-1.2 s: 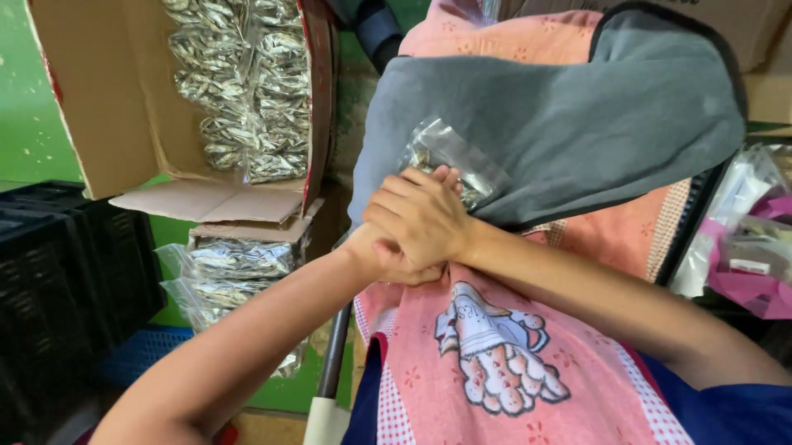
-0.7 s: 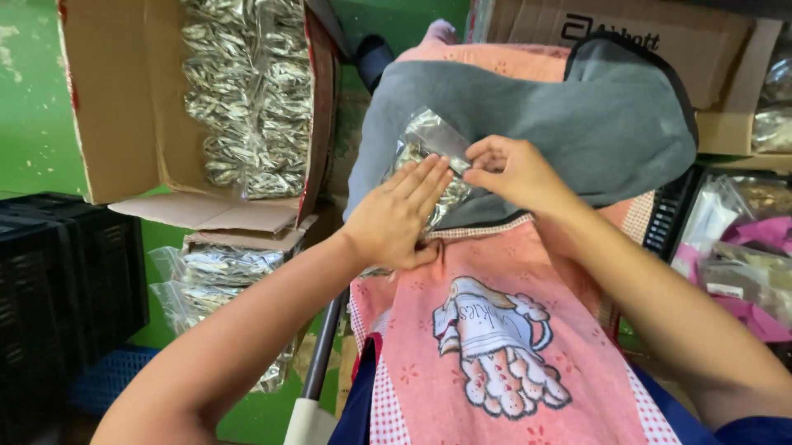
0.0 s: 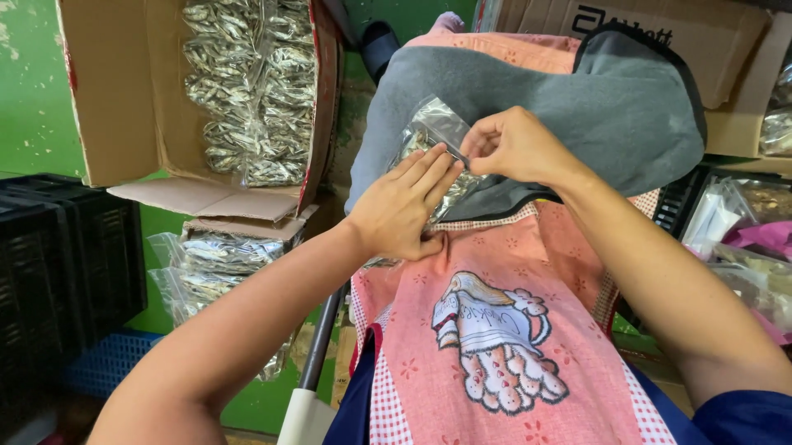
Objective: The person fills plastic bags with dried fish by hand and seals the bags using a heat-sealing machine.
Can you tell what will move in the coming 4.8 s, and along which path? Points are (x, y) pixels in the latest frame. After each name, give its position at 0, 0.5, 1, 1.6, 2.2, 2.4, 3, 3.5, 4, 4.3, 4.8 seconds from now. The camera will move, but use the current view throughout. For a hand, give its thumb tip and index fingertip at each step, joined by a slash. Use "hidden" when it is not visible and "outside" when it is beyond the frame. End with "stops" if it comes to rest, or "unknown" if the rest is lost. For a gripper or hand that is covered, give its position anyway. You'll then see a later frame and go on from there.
clear plastic bag of dried fish: (427, 180) (424, 178) (421, 182) (428, 184) outside outside outside outside outside outside outside
left hand: (438, 237)/(460, 163) (437, 235)/(461, 158) (445, 235)/(458, 154) (464, 224)/(472, 149) (577, 90)/outside outside outside outside outside outside outside
right hand: (471, 168)/(467, 160) (444, 147)/(447, 140) (414, 121)/(419, 122) (433, 107)/(441, 111) unknown

